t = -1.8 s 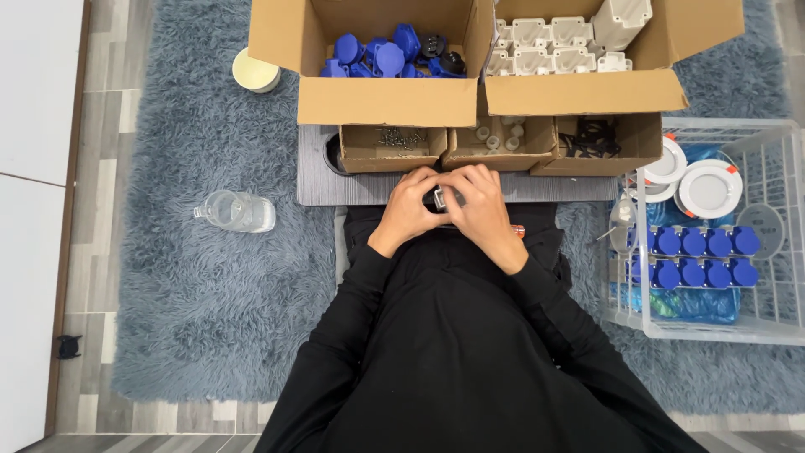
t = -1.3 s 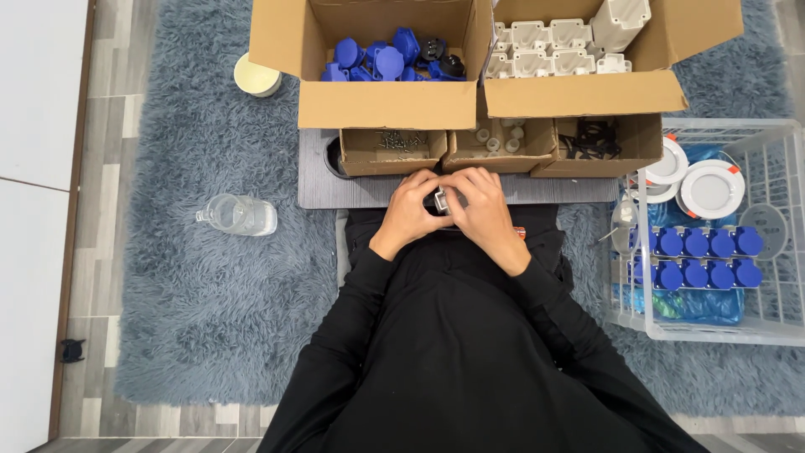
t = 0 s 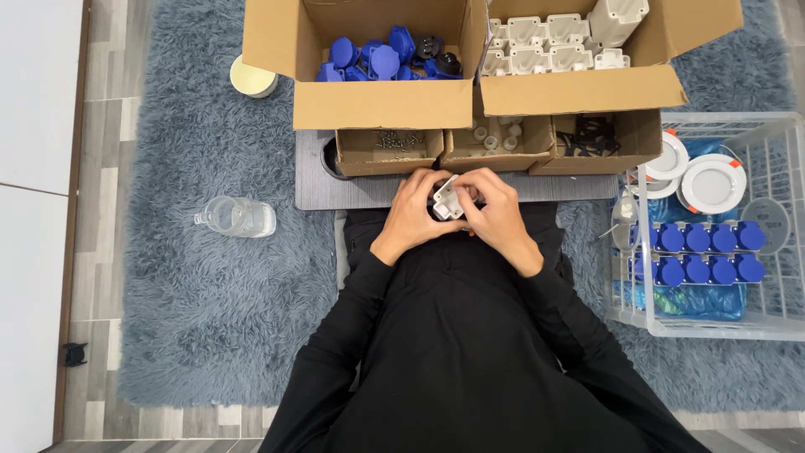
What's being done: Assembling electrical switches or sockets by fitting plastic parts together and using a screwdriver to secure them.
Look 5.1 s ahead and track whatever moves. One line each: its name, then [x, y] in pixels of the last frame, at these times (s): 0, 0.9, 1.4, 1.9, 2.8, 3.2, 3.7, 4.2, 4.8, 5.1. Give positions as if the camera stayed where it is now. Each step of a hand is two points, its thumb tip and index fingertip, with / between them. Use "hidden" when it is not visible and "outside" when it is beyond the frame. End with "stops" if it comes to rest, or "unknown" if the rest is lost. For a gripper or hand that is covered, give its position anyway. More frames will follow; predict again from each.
left hand: [465, 226]/[452, 174] [469, 234]/[452, 185] [467, 235]/[451, 183] [468, 228]/[451, 171] [454, 212]/[452, 170] [476, 216]/[455, 167] [471, 228]/[456, 170] stops
right hand: [457, 187]/[452, 187] [471, 187]/[471, 181] [471, 197]/[469, 193] [470, 196]/[465, 192] [471, 192]/[464, 191] [467, 198]/[460, 197] [468, 186]/[463, 182] [456, 191]/[451, 190] stops

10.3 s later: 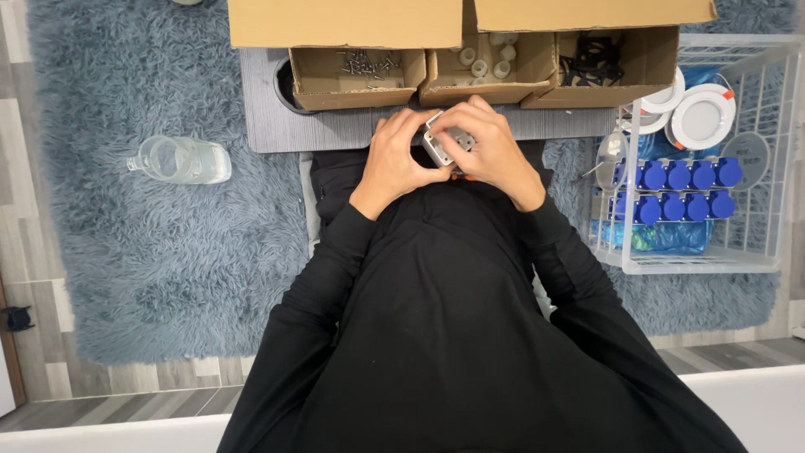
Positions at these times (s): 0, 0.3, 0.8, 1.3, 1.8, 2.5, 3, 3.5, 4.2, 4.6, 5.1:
left hand: [453, 164]/[440, 115] [453, 163]/[439, 114] [458, 165]/[440, 116] [460, 164]/[440, 118] [459, 164]/[441, 115] [456, 162]/[441, 112] [459, 164]/[441, 113] [458, 163]/[439, 113] [458, 163]/[440, 112] [454, 166]/[440, 108] [334, 333]/[349, 312]

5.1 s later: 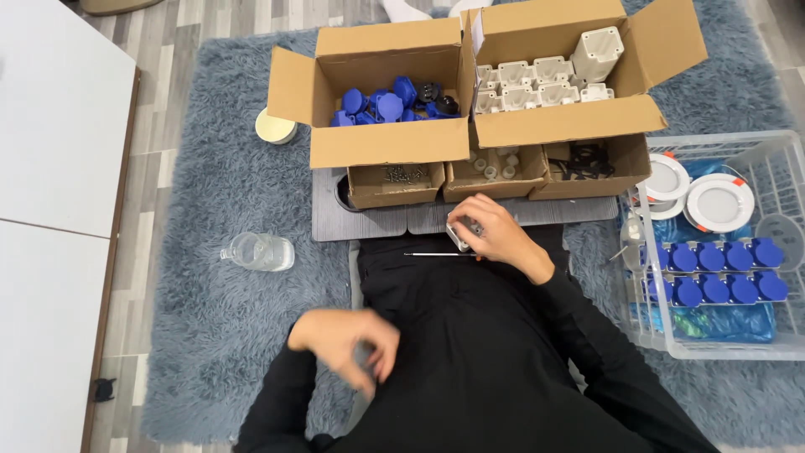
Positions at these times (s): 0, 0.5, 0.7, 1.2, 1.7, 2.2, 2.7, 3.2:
left hand: [365, 395]/[379, 377] [351, 442]/[356, 426] [362, 442]/[361, 427] [361, 429]/[369, 406] [375, 418]/[370, 409] [343, 300]/[351, 313] [453, 252]/[445, 226] [404, 200]/[389, 219]
right hand: [457, 225]/[452, 222] [457, 223]/[453, 221] [456, 223]/[452, 220] [458, 223]/[453, 220] [458, 223]/[454, 221] [456, 223]/[454, 221] [456, 225]/[453, 222] [526, 192]/[523, 187]

